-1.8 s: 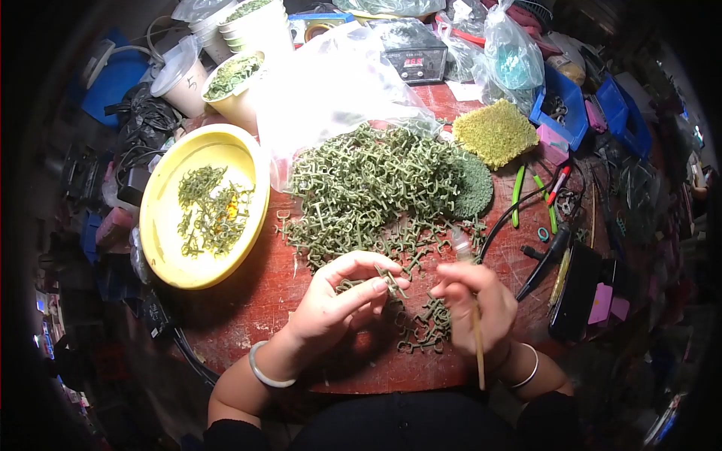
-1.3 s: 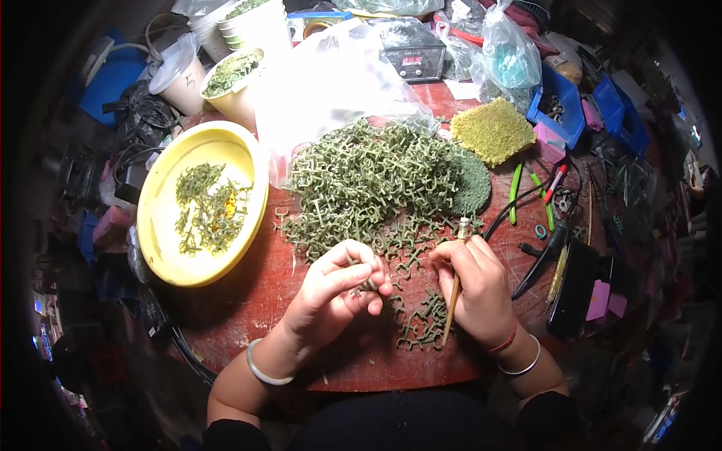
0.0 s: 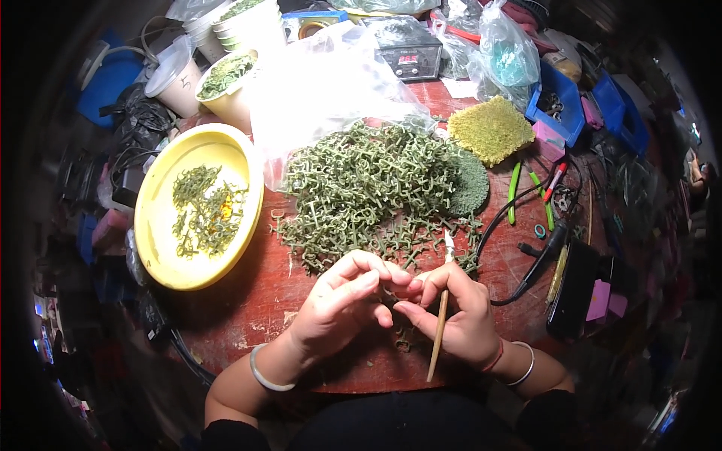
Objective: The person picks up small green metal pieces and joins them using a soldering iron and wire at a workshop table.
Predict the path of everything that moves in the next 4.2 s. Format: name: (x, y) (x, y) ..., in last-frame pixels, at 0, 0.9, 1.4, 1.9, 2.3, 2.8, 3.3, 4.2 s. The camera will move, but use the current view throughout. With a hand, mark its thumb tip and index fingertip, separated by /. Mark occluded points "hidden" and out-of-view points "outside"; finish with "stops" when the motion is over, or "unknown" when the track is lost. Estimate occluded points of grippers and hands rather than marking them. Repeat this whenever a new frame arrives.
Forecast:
craft knife with wooden handle: (443, 304) (459, 298) (452, 305) (459, 312) (459, 329) (464, 331) (458, 335) (481, 320)
left hand: (369, 275)/(382, 273) (386, 290)/(390, 268) stops
right hand: (401, 306)/(428, 297) (413, 296)/(443, 285) (409, 310)/(434, 296) (413, 310)/(434, 297) (426, 321)/(417, 293) (419, 330)/(409, 309) (416, 330)/(408, 311) (444, 310)/(432, 300)

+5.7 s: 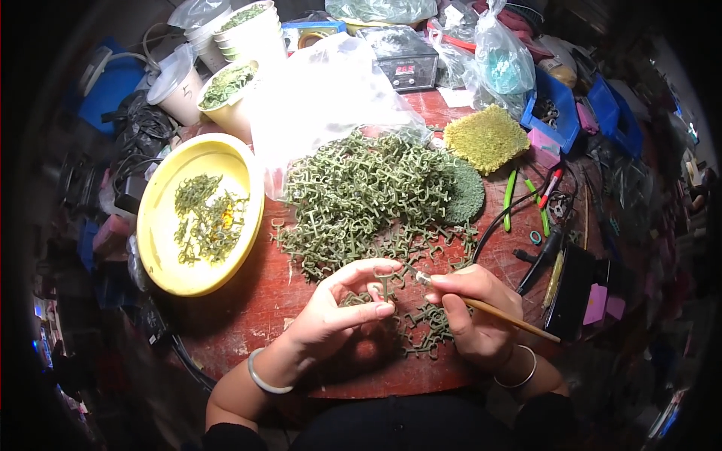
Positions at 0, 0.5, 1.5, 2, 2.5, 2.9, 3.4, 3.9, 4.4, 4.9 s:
craft knife with wooden handle: (479, 306) (472, 309) (477, 304) (483, 305) (470, 312) (481, 310) (477, 325) (469, 328) (437, 290) (430, 291)
small green forked piece: (385, 288) (387, 290) (384, 295) (393, 295) (398, 301) (397, 300) (393, 294) (391, 294) hidden hidden
left hand: (389, 309)/(395, 263) (390, 317)/(400, 269) (383, 319)/(398, 267) (393, 319)/(402, 268) (396, 325)/(409, 281) (396, 323)/(409, 279) (395, 318)/(406, 283) (394, 317)/(406, 285) (358, 284)/(361, 287) (355, 278)/(359, 278)
right hand: (438, 297)/(434, 280) (436, 298)/(428, 284) (439, 301)/(428, 289) (447, 297)/(440, 285) (434, 307)/(422, 295) (443, 302)/(432, 290) (436, 318)/(427, 310) (434, 317)/(425, 306) (433, 281)/(423, 266) (422, 285)/(418, 272)

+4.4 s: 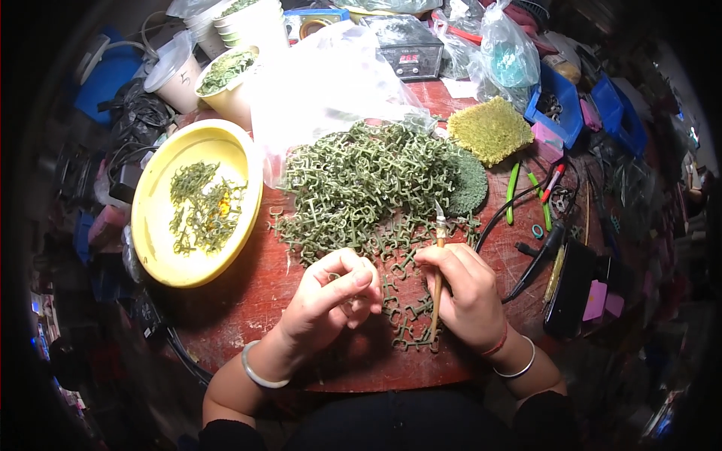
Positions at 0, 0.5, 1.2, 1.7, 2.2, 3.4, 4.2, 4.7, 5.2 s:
craft knife with wooden handle: (438, 282) (430, 282) (439, 286) (450, 291) (463, 285) (438, 404) (505, 355) (542, 321) (460, 291)
small green forked piece: hidden hidden (408, 278) (401, 288) (418, 268) hidden hidden hidden hidden
left hand: (358, 274)/(361, 277) (355, 268)/(358, 268) (361, 271)/(361, 267) (392, 297)/(397, 276) (383, 279)/(384, 266) (343, 264)/(343, 259) (372, 286)/(379, 275) (370, 294)/(366, 294) (389, 298)/(385, 287)
right hand: (433, 272)/(424, 257) (422, 277)/(418, 263) (425, 287)/(428, 274) (417, 298)/(429, 281) (438, 278)/(450, 265) (420, 422)/(409, 410) (617, 429)/(623, 413) (507, 379)/(494, 343) (418, 282)/(422, 264)

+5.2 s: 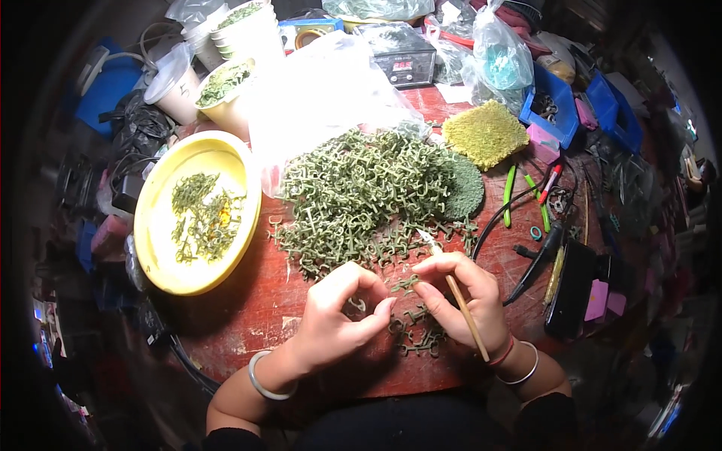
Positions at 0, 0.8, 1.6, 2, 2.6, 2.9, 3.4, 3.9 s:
craft knife with wooden handle: (458, 295) (471, 296) (491, 300) (490, 304) (488, 311) (490, 308) (424, 289) (412, 298)
small green forked piece: (406, 283) (391, 283) (391, 285) (393, 286) (393, 288) (396, 290) (364, 266) (332, 315)
left hand: (389, 304)/(384, 293) (385, 299)/(383, 275) (387, 305)/(390, 279) (390, 306)/(395, 271) (392, 309)/(396, 273) (392, 310)/(400, 279) (362, 291)/(362, 258) (324, 328)/(319, 307)
right hand: (416, 288)/(420, 269) (480, 299)/(443, 250) (439, 292)/(434, 275) (438, 294)/(437, 275) (434, 298)/(435, 276) (437, 297)/(435, 279) (425, 278)/(419, 266) (409, 267)/(404, 261)

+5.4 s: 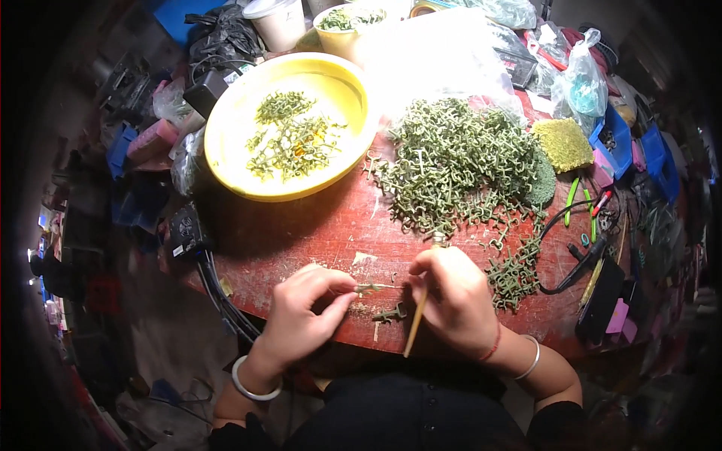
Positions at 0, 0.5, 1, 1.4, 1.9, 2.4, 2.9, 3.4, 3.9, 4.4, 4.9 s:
craft knife with wooden handle: (424, 295) (586, 283) (602, 274) (617, 280) (565, 310) (494, 305) (489, 307) (489, 300) (485, 307) stops
black soldering iron: (593, 255) hidden hidden hidden (555, 258) (450, 269) (443, 275) (442, 273) (438, 279) stops
small green forked piece: (365, 289) (383, 304) (351, 263) (350, 263) (348, 262) (346, 262) (356, 273) (387, 280) stops
left hand: (350, 294)/(350, 285) (362, 301)/(369, 292) (331, 274)/(335, 267) (389, 282)/(390, 270) (367, 268)/(377, 254) (338, 276)/(340, 257) (335, 283)/(343, 271) (366, 294)/(377, 279) stops
right hand: (416, 282)/(417, 270) (584, 258)/(590, 259) (593, 245)/(602, 263) (610, 244)/(612, 257) (559, 279)/(568, 256) (466, 288)/(479, 264) (459, 293)/(470, 264) (464, 289)/(474, 268) (459, 296)/(467, 272) stops

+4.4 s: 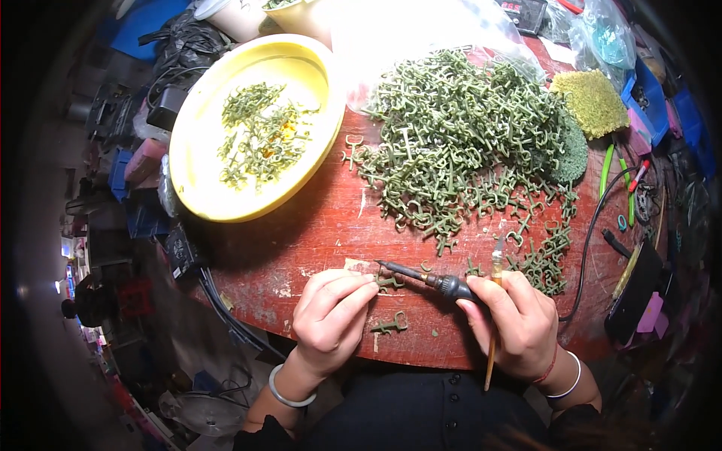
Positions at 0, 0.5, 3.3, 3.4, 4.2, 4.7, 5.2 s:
craft knife with wooden handle: (495, 318) (494, 318) (494, 319) (495, 319) (499, 318) (504, 317) (529, 318)
black soldering iron: (442, 283) (442, 283) (442, 283) (442, 283) (445, 279) (448, 277) (469, 287)
right hand: (467, 305)/(475, 278) (467, 304)/(474, 277) (466, 305)/(476, 278) (467, 305)/(476, 278) (469, 301)/(480, 275) (472, 299)/(484, 273) (478, 306)/(504, 278)

